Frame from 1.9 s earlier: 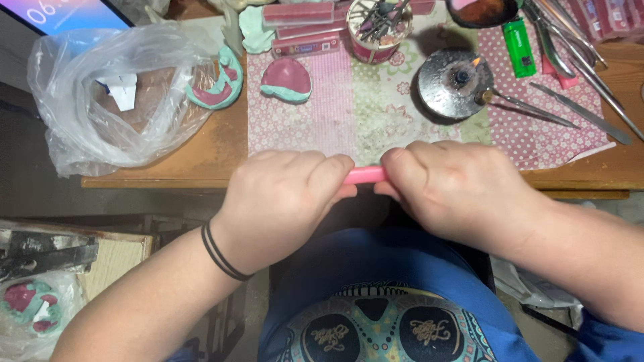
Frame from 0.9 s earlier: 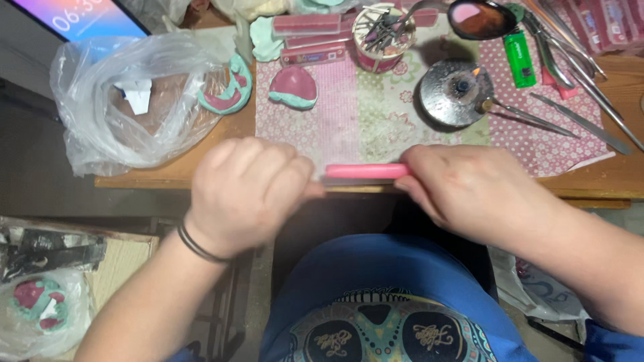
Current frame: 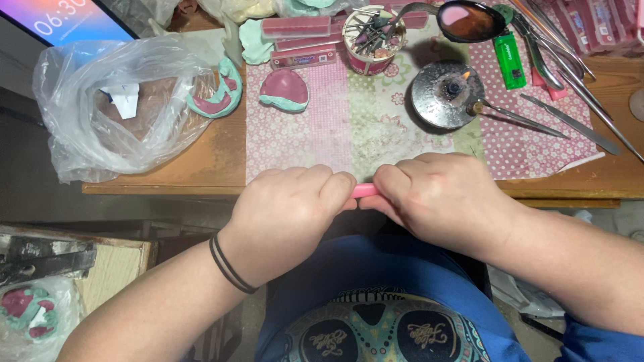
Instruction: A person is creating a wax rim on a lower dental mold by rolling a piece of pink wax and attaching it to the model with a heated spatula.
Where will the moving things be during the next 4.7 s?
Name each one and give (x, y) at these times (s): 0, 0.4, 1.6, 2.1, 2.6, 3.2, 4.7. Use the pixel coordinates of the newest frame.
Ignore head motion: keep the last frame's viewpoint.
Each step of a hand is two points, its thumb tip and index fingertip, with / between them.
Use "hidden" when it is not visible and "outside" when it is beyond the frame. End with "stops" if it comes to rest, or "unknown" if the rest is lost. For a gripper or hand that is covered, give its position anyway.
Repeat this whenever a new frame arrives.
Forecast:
long pink wax roll: (364, 189) (366, 191) (361, 171) (361, 175) (369, 183) (377, 184) (377, 189)
left hand: (358, 201)/(330, 198) (357, 202)/(331, 197) (337, 183)/(322, 175) (341, 188)/(322, 179) (370, 194)/(350, 184) (356, 200)/(356, 180) (382, 204)/(356, 187)
right hand: (360, 202)/(403, 192) (368, 203)/(413, 192) (407, 178)/(405, 147) (414, 178)/(411, 153) (373, 185)/(375, 156) (389, 196)/(424, 185) (378, 196)/(404, 189)

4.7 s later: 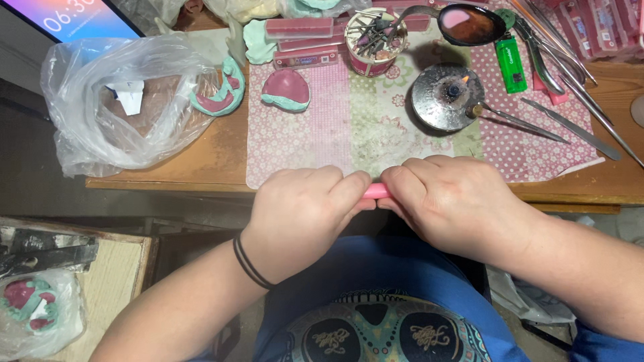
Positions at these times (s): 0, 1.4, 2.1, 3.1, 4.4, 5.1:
long pink wax roll: (375, 190) (367, 178) (381, 180) (425, 145) (322, 132) (321, 122)
teal dental mold with full pink baseplate: (285, 90) (285, 90) (285, 90) (290, 91) (321, 156) (321, 156)
left hand: (380, 205)/(354, 187) (343, 194)/(340, 176) (353, 198)/(346, 174) (309, 117)/(286, 62) (328, 147)/(312, 130) (319, 128)/(329, 129)
right hand: (377, 197)/(403, 191) (392, 203)/(393, 143) (396, 190)/(432, 178) (434, 162)/(432, 132) (341, 141)/(344, 125) (346, 135)/(347, 123)

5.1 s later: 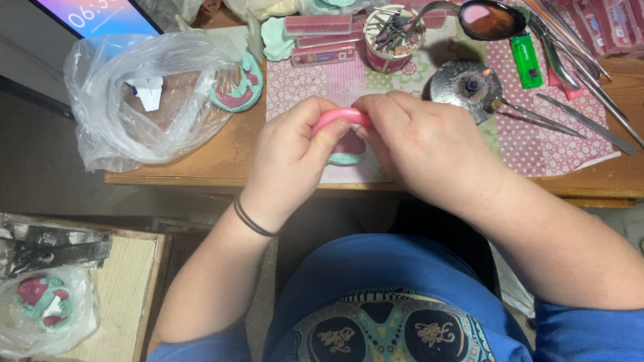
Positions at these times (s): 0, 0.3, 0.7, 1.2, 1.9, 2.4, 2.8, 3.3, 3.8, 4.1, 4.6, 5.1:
long pink wax roll: (344, 115) (340, 103) (348, 112) (355, 98) (340, 123) (338, 124) (338, 124) (337, 124) (344, 124) stops
left hand: (344, 120)/(351, 122) (336, 104)/(346, 108) (336, 107)/(353, 125) (299, 109)/(318, 102) (328, 163)/(334, 112) (328, 173)/(330, 113) (333, 167)/(335, 115) (338, 165)/(334, 118) (346, 169)/(339, 114) (345, 169)/(340, 113) (349, 170)/(337, 117) (356, 168)/(340, 114)
right hand: (368, 127)/(369, 115) (354, 125)/(362, 110) (357, 132)/(357, 114) (371, 121)/(371, 108) (355, 136)/(361, 137) (352, 134)/(345, 118) (343, 134)/(346, 124) (341, 126)/(361, 136) (350, 141)/(348, 109) (355, 128)/(366, 130) (350, 125)/(370, 134) (357, 134)/(360, 120)

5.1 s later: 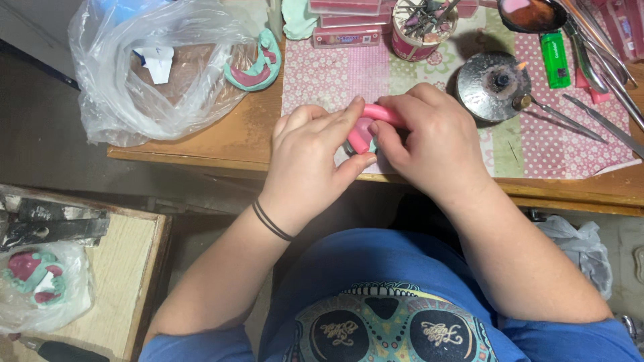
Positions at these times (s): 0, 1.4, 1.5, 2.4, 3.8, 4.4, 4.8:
long pink wax roll: (369, 112) (379, 111) (378, 111) (424, 157) (384, 116) stops
teal dental mold with full pink baseplate: (363, 135) (370, 133) (368, 133) (316, 89) stops
flat metal wax knife: (606, 123) (606, 123) (606, 123) (606, 123) (634, 116) (454, 139) (416, 131)
left hand: (373, 159)/(362, 102) (386, 153)/(372, 100) (383, 153)/(371, 99) (445, 156)/(443, 139) (387, 121)/(365, 130) (387, 125)/(365, 127) (392, 121)/(367, 131)
right hand: (378, 124)/(381, 109) (395, 117)/(397, 112) (396, 114)/(399, 114) (452, 151)/(458, 150) (639, 142)/(639, 105) (458, 148)/(464, 147) (431, 154)/(428, 133)

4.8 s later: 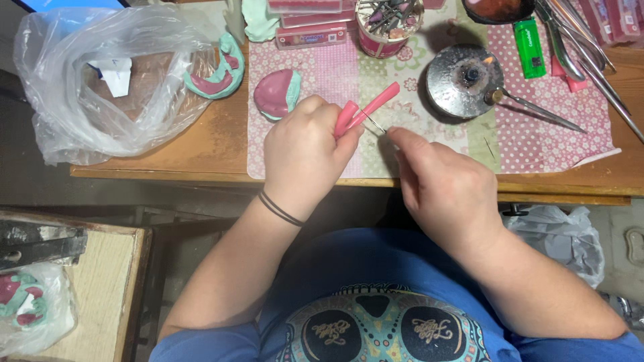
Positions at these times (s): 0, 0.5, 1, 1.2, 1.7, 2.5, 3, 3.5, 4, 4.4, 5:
long pink wax roll: (350, 120) (351, 118) (348, 120) (340, 130) (394, 137) (331, 72) (272, 76) (350, 132) (340, 88) (419, 127) (413, 117)
teal dental mold with full pink baseplate: (278, 94) (278, 94) (278, 94) (278, 94) (278, 94) (286, 99) (291, 102) (369, 117) (396, 135) stops
flat metal wax knife: (384, 132) (374, 131) (375, 132) (393, 135) (610, 106) (605, 96) (627, 95) outside stops
short pink wax piece: hidden hidden hidden (407, 77) (407, 77) (342, 45) (299, 60) stops
left hand: (359, 122)/(336, 134) (359, 120)/(334, 133) (356, 123)/(335, 139) (352, 129)/(331, 140) (403, 144)/(390, 140) (337, 82)/(323, 94) (294, 87)/(272, 95) (370, 145)/(364, 138) (360, 99)/(360, 77) (457, 108)/(471, 89) (412, 154)/(423, 103)
right hand: (400, 155)/(395, 134) (389, 158)/(384, 142) (383, 150)/(396, 148) (399, 144)/(385, 125) (590, 87)/(596, 85) (595, 87)/(593, 73) (609, 87)/(601, 80) (572, 107)/(562, 99) (395, 141)/(391, 114) (436, 128)/(458, 104) (424, 123)/(441, 105)

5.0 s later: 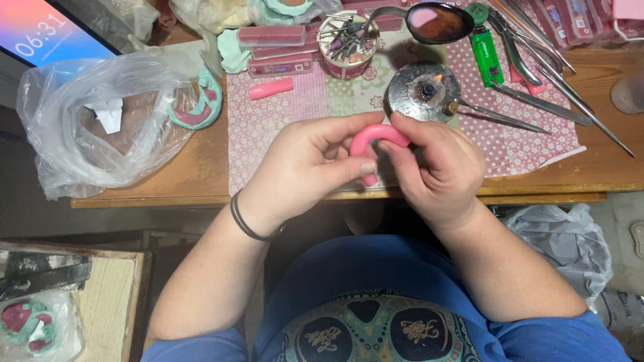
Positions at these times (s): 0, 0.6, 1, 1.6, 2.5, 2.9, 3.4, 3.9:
long pink wax roll: (374, 134) (370, 136) (374, 143) (469, 67) (441, 72) (422, 63) (373, 120) (356, 120)
left hand: (373, 168)/(383, 120) (361, 144)/(372, 117) (362, 149)/(377, 123) (363, 172)/(319, 98) (415, 108)/(430, 84) (404, 99)/(409, 79) (347, 154)/(335, 116) (351, 168)/(344, 114)
right hand: (386, 138)/(400, 121) (383, 162)/(388, 142) (380, 167)/(385, 153) (462, 94)/(489, 101) (444, 102)/(464, 98) (456, 96)/(469, 102) (388, 152)/(400, 146) (372, 147)/(377, 140)

